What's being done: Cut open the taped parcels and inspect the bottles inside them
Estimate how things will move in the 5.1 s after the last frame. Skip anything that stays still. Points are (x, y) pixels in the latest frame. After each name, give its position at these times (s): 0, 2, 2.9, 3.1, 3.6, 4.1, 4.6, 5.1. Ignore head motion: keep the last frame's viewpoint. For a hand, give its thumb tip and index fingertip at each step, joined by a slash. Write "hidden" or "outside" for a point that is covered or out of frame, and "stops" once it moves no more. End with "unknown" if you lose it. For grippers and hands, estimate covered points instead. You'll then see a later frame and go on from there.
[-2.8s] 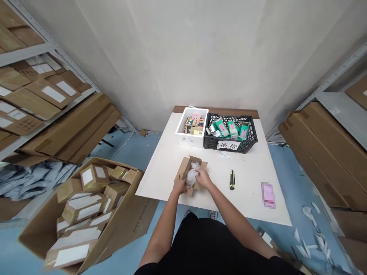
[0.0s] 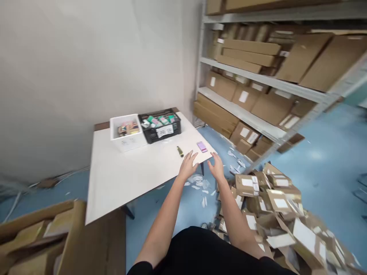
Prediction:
small taped cardboard parcel: hidden (47, 231) (39, 242) outside (105, 162) (144, 166) (150, 155) (151, 155)
left hand: (197, 164)/(198, 153) (60, 228)/(55, 227) (41, 245)/(32, 249) (5, 244)/outside (100, 167)/(101, 164) (142, 169)/(136, 165) (146, 167)/(143, 159) (148, 161)/(148, 150)
right hand: (209, 161)/(209, 153) (56, 226)/(49, 223) (49, 235)/(40, 235) (21, 230)/(13, 228) (115, 165)/(114, 161) (149, 168)/(153, 159) (154, 164)/(155, 157) (161, 153)/(161, 146)

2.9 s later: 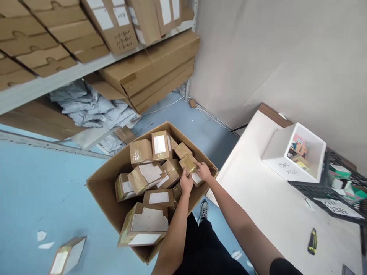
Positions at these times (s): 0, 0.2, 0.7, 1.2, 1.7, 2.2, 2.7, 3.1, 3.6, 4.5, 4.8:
small taped cardboard parcel: (191, 168) (195, 159) (290, 196) (285, 218) (295, 209) (291, 204) (289, 209) (290, 209) (294, 209) (294, 211) (297, 212)
yellow and black utility knife: (313, 241) (313, 241) (313, 241) (313, 241) (313, 241) (313, 241) (307, 230) (312, 218) (296, 204) (311, 232) (316, 244)
left hand: (191, 173)/(186, 166) (196, 168)/(190, 159) (287, 201)/(284, 191) (283, 221)/(275, 199) (284, 219)/(284, 201) (285, 209)/(292, 192) (284, 215)/(287, 197) (285, 217)/(287, 198) (295, 223)/(290, 200) (291, 221)/(290, 200) (292, 221)/(292, 203)
right hand: (196, 171)/(193, 162) (203, 166)/(202, 158) (292, 210)/(293, 201) (291, 230)/(299, 223) (289, 224)/(293, 213) (314, 230)/(320, 220) (308, 238)/(309, 236) (310, 225)/(308, 218) (292, 214)/(296, 202) unknown

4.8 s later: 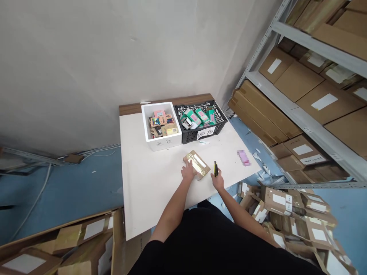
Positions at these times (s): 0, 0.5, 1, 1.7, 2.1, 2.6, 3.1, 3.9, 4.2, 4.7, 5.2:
small taped cardboard parcel: (197, 164) (188, 169) (188, 168) (188, 168) (188, 169) (188, 169) (188, 169) (182, 165) (183, 170) (181, 172) (181, 172)
yellow and black utility knife: (216, 170) (211, 159) (206, 171) (205, 169) (206, 171) (208, 172) (206, 173) (198, 159) (197, 158) (197, 157) (202, 171)
left hand: (198, 174)/(191, 161) (189, 174)/(186, 167) (190, 174)/(189, 166) (191, 175)/(189, 167) (191, 175)/(190, 167) (191, 176)/(190, 167) (191, 175)/(190, 166) (180, 175)/(176, 168) (178, 176)/(179, 166) (183, 177)/(178, 170) (187, 176)/(183, 168)
right hand: (212, 174)/(217, 168) (209, 159)/(209, 161) (204, 167)/(206, 173) (204, 170)/(206, 175) (204, 173)/(207, 178) (207, 173)/(209, 177) (203, 174)/(208, 179) (190, 163)/(196, 163) (191, 163)/(197, 162) (195, 158)/(198, 158) (199, 166)/(201, 172)

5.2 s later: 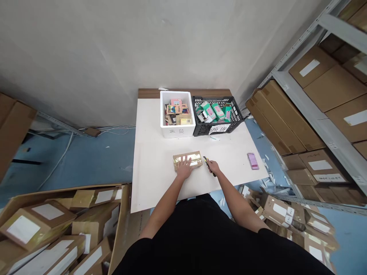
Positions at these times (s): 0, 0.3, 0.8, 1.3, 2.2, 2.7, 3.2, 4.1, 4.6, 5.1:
small taped cardboard parcel: (188, 161) (187, 161) (187, 160) (193, 160) (188, 162) (178, 164) (183, 159) (188, 163) (189, 161) (192, 159)
yellow and black utility knife: (209, 164) (206, 161) (207, 165) (206, 160) (198, 159) (192, 168) (194, 166) (188, 152) (197, 163) (207, 175)
left hand: (193, 166)/(190, 158) (193, 166)/(191, 158) (193, 166)/(191, 158) (189, 163)/(185, 156) (185, 164)/(180, 159) (169, 168)/(169, 169) unknown
right hand: (206, 159)/(208, 165) (203, 156)/(205, 164) (204, 163)/(208, 169) (200, 159)/(204, 161) (197, 157)/(197, 161) (190, 163)/(191, 167) (192, 160)/(192, 162) (189, 156)/(188, 150) unknown

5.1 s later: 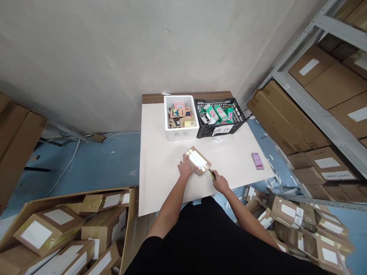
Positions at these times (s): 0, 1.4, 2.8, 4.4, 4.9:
small taped cardboard parcel: (197, 160) (199, 162) (197, 163) (199, 164) (205, 162)
yellow and black utility knife: (213, 176) (218, 163) (213, 164) hidden (232, 162)
left hand: (198, 167)/(188, 155) (203, 169)/(201, 159) (195, 168)/(198, 158) (196, 167)/(193, 156) (203, 164)/(195, 160)
right hand: (213, 179)/(211, 172) (215, 162)/(217, 168) (205, 167)/(212, 166) unknown

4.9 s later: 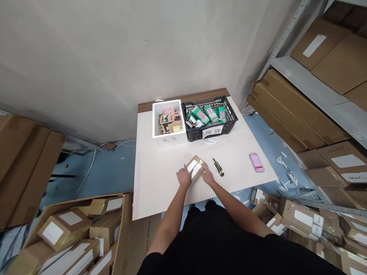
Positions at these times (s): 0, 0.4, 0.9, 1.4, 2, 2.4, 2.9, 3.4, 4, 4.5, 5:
small taped cardboard parcel: (194, 167) (199, 171) (201, 170) (203, 171) (203, 170) (203, 169) (203, 169) (203, 168) (201, 168) (182, 168) (169, 173)
green and white product box: hidden (203, 172) (203, 172) (203, 172) (203, 172) (203, 172) (203, 172) (203, 171) (201, 167) (203, 155) (202, 166)
left hand: (191, 169)/(185, 165) (191, 169)/(192, 175) (191, 173)/(186, 166) (202, 177)/(201, 179) (202, 187)/(201, 186) (202, 187)/(201, 185) (202, 187)/(202, 186) (201, 187)/(202, 185) (200, 185)/(200, 184) (180, 185)/(181, 183) (168, 189)/(169, 184)
right hand: (201, 170)/(205, 163) (199, 171)/(204, 159) (210, 168)/(214, 158) (210, 169)/(205, 161) (205, 160)/(204, 153) (203, 172)/(198, 165) (200, 166)/(198, 159) (199, 166)/(200, 161) (197, 165)/(194, 159) (205, 149)/(202, 141) (201, 170)/(197, 164)

